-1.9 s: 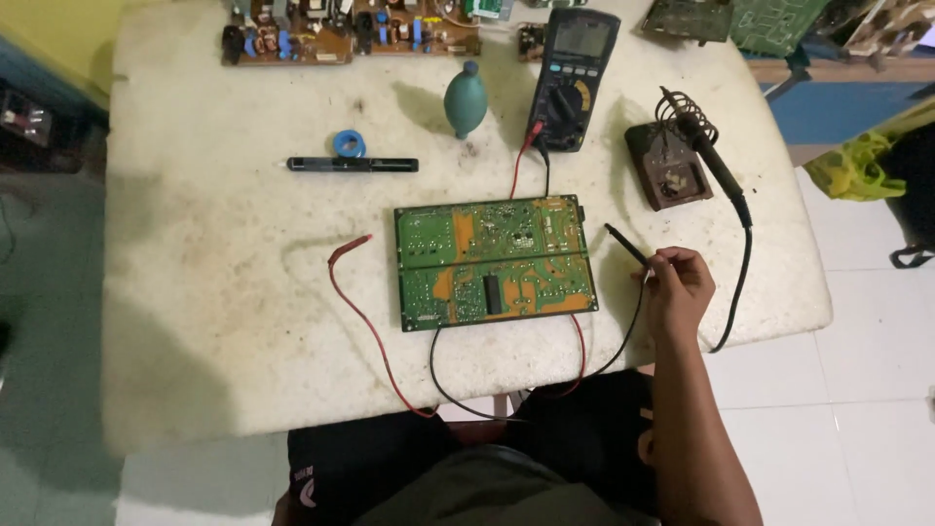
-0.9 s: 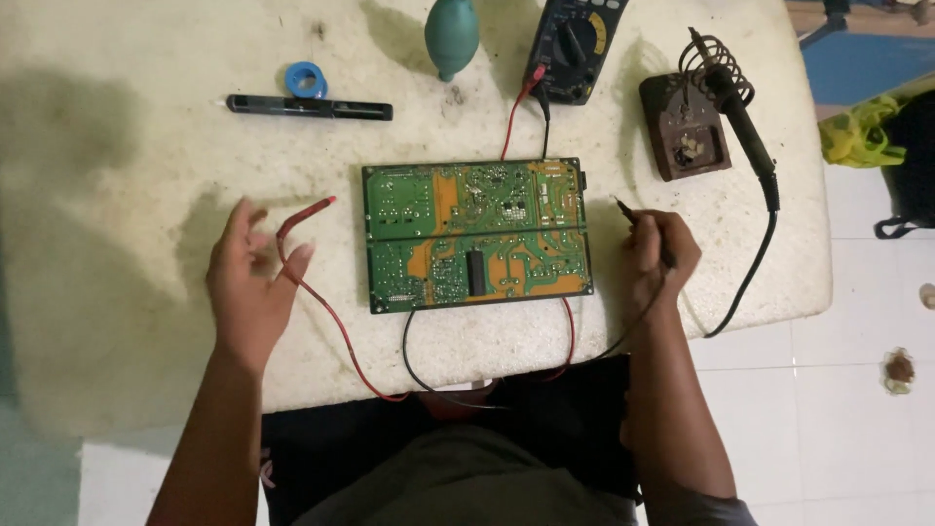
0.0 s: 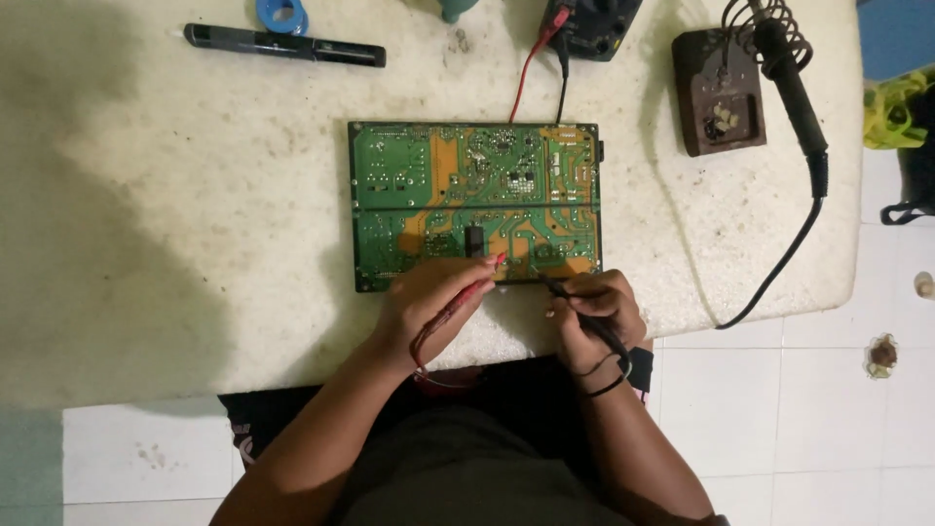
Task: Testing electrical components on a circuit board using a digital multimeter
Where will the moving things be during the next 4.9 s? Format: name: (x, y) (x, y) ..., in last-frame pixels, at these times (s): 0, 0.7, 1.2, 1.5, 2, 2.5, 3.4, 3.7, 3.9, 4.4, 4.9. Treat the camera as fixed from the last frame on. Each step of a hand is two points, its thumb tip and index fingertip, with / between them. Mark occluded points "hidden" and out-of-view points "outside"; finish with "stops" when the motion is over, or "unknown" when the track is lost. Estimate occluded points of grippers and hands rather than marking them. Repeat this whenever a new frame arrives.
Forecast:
red multimeter probe: (466, 294) (466, 305) (467, 305) (470, 303) (470, 301) (471, 301) (466, 302) (468, 310) stops
left hand: (494, 280)/(496, 271) (486, 284)/(488, 294) (490, 281)/(490, 289) (490, 276)/(491, 288) (488, 276)/(493, 291) (490, 279)/(492, 291) (487, 277)/(489, 289) (492, 290)/(492, 301) stops

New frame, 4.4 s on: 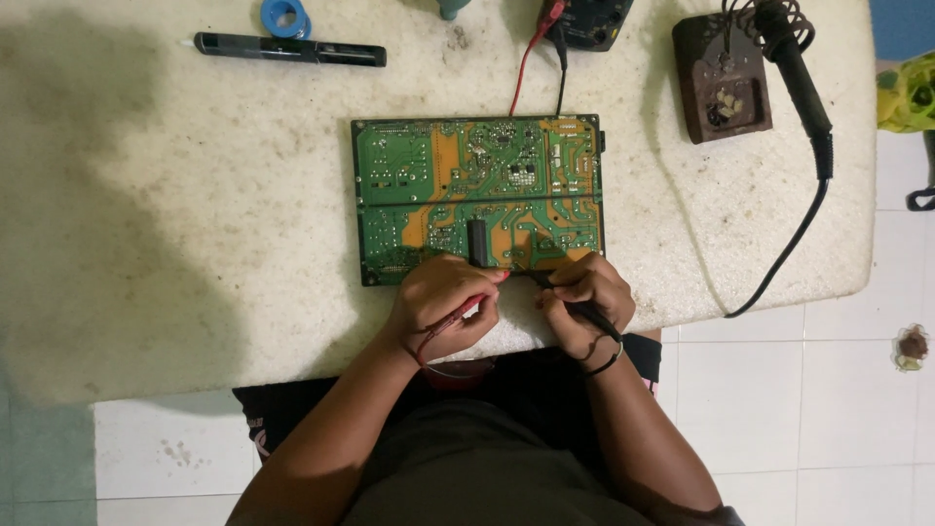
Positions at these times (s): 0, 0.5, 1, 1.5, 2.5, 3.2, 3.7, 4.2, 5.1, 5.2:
black multimeter probe: (573, 301) (576, 303) (577, 303) (576, 303) (575, 302) (628, 282) (637, 257) (632, 255) stops
right hand: (545, 289)/(560, 302) (546, 288)/(560, 301) (548, 287)/(563, 302) (549, 288)/(562, 302) (545, 288)/(557, 301) (599, 264)/(612, 281) (602, 242)/(621, 255) stops

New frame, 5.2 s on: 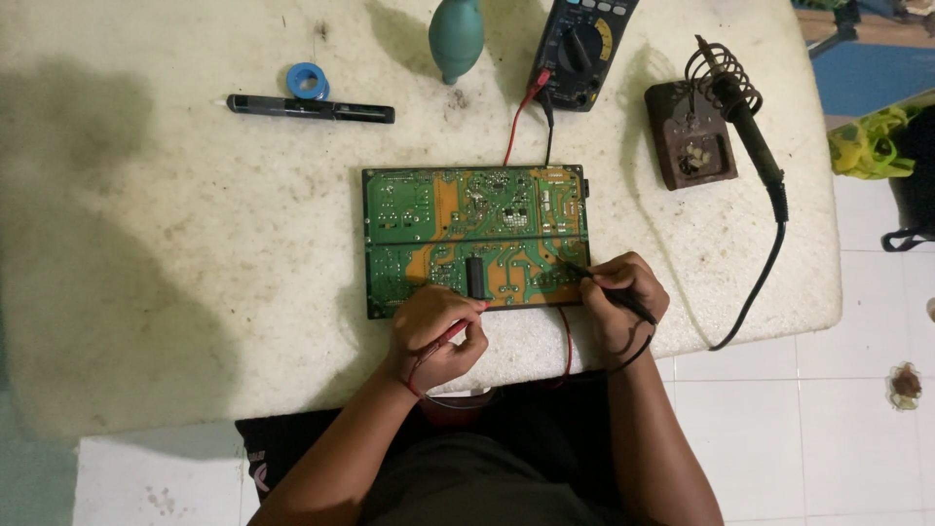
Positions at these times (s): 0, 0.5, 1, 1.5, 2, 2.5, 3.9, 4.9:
red multimeter probe: (453, 330) (450, 324) (481, 215) stops
black multimeter probe: (612, 291) (613, 291) (613, 289) (611, 290) (611, 292) (611, 291) (610, 291) (630, 196)
left hand: (474, 311)/(478, 322) (473, 305)/(478, 314) (502, 215)/(503, 207) stops
right hand: (584, 278)/(598, 291) (587, 278)/(599, 289) (588, 277)/(601, 288) (586, 279)/(597, 288) (586, 278)/(598, 287) (586, 278)/(596, 287) (586, 280)/(599, 290) (605, 191)/(621, 196)

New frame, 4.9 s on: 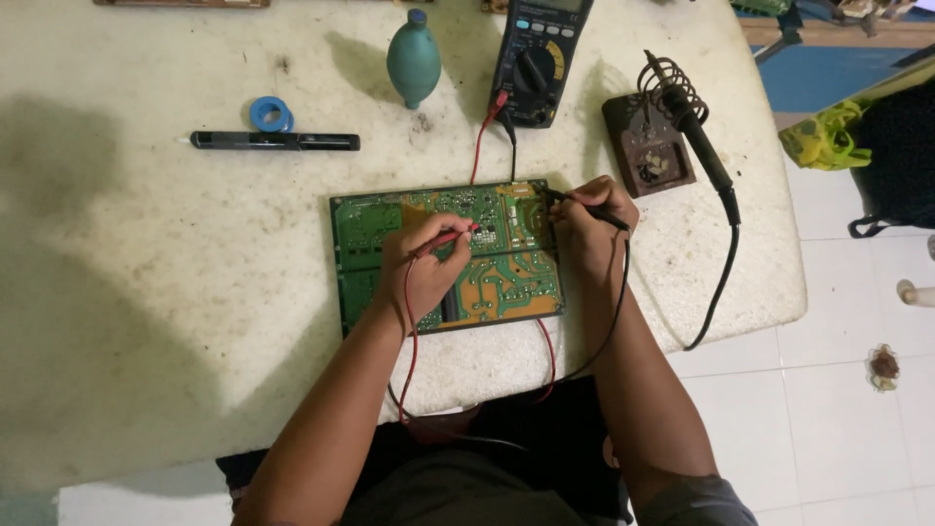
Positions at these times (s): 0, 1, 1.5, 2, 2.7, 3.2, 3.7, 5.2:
red multimeter probe: (444, 238) (476, 226) (475, 227) (478, 227) (479, 227) (480, 228) (481, 226) (464, 220)
black multimeter probe: (589, 209) (590, 209) (592, 209) (592, 209) (591, 207) (592, 207) (593, 208) (559, 209)
left hand: (464, 235)/(464, 234) (497, 227)/(497, 224) (496, 227)/(497, 224) (495, 227)/(496, 226) (495, 228)/(498, 226) (497, 229)/(499, 226) (494, 229)/(498, 225) (483, 216)/(489, 212)
right hand: (566, 205)/(581, 209) (566, 203)/(578, 211) (570, 202)/(583, 208) (568, 204)/(584, 209) (570, 201)/(583, 209) (570, 201)/(583, 208) (569, 201)/(584, 207) (535, 207)/(548, 210)

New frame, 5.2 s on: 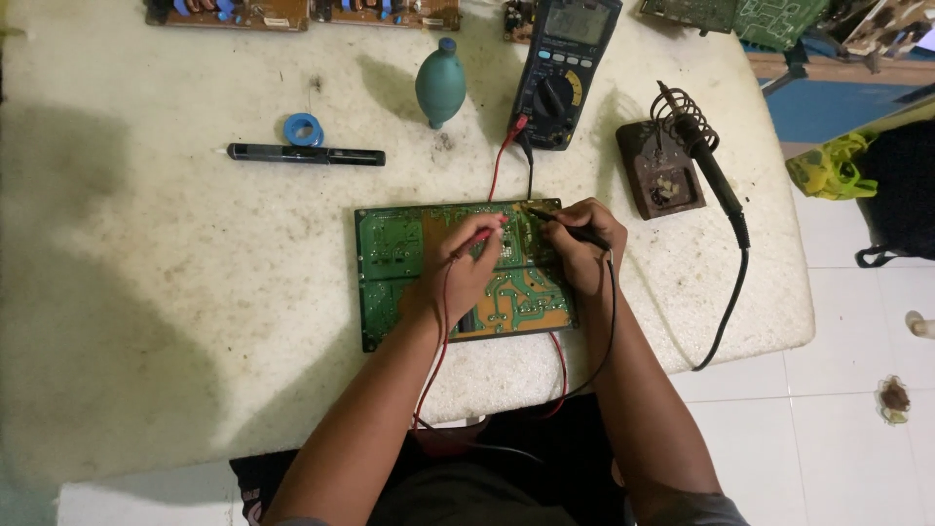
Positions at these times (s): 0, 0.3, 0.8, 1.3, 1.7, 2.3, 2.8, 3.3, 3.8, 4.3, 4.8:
red multimeter probe: (481, 235) (474, 232) (473, 229) (474, 230) (477, 229) (477, 230) (477, 232) (477, 232) (405, 236) (420, 238) (424, 236)
left hand: (499, 232)/(505, 228) (491, 226)/(494, 223) (491, 224)/(493, 217) (493, 224)/(495, 220) (494, 224)/(496, 222) (494, 225)/(495, 223) (493, 225)/(495, 222) (492, 227)/(493, 225) (427, 232)/(426, 227) (440, 233)/(441, 228) (442, 231)/(443, 227)
right hand: (547, 226)/(560, 229) (547, 225)/(561, 228) (547, 224)/(560, 226) (544, 224)/(560, 231) (534, 231)/(548, 230) stops

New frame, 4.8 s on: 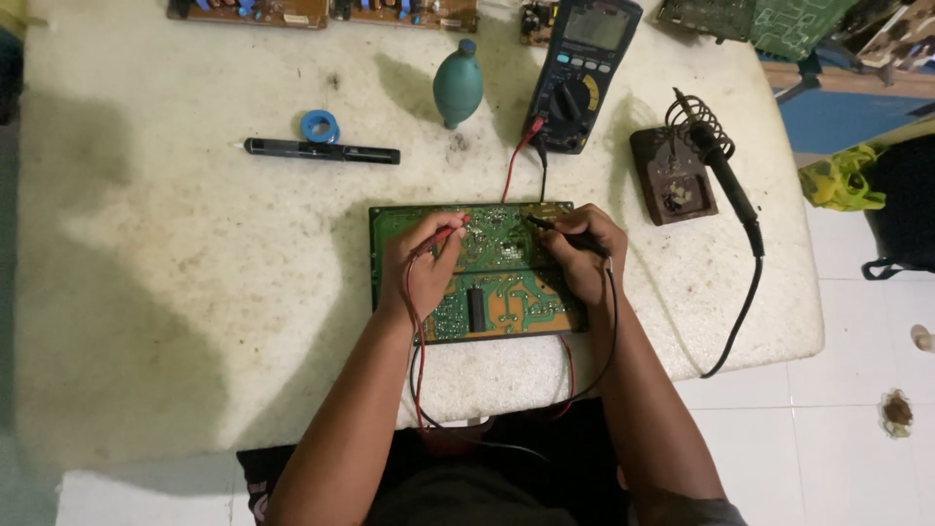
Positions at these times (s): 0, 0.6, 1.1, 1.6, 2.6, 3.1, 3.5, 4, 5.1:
black multimeter probe: (571, 237) (578, 232) (527, 239) (524, 239) (526, 240) (526, 238) (526, 239) (527, 249) (525, 248)
right hand: (544, 235)/(559, 235) (550, 229)/(563, 228) (505, 237)/(520, 239) (505, 234)/(517, 238) (508, 234)/(520, 240) (508, 235)/(520, 241) (506, 236)/(518, 240) (504, 248)/(519, 251) (504, 248)/(517, 251)

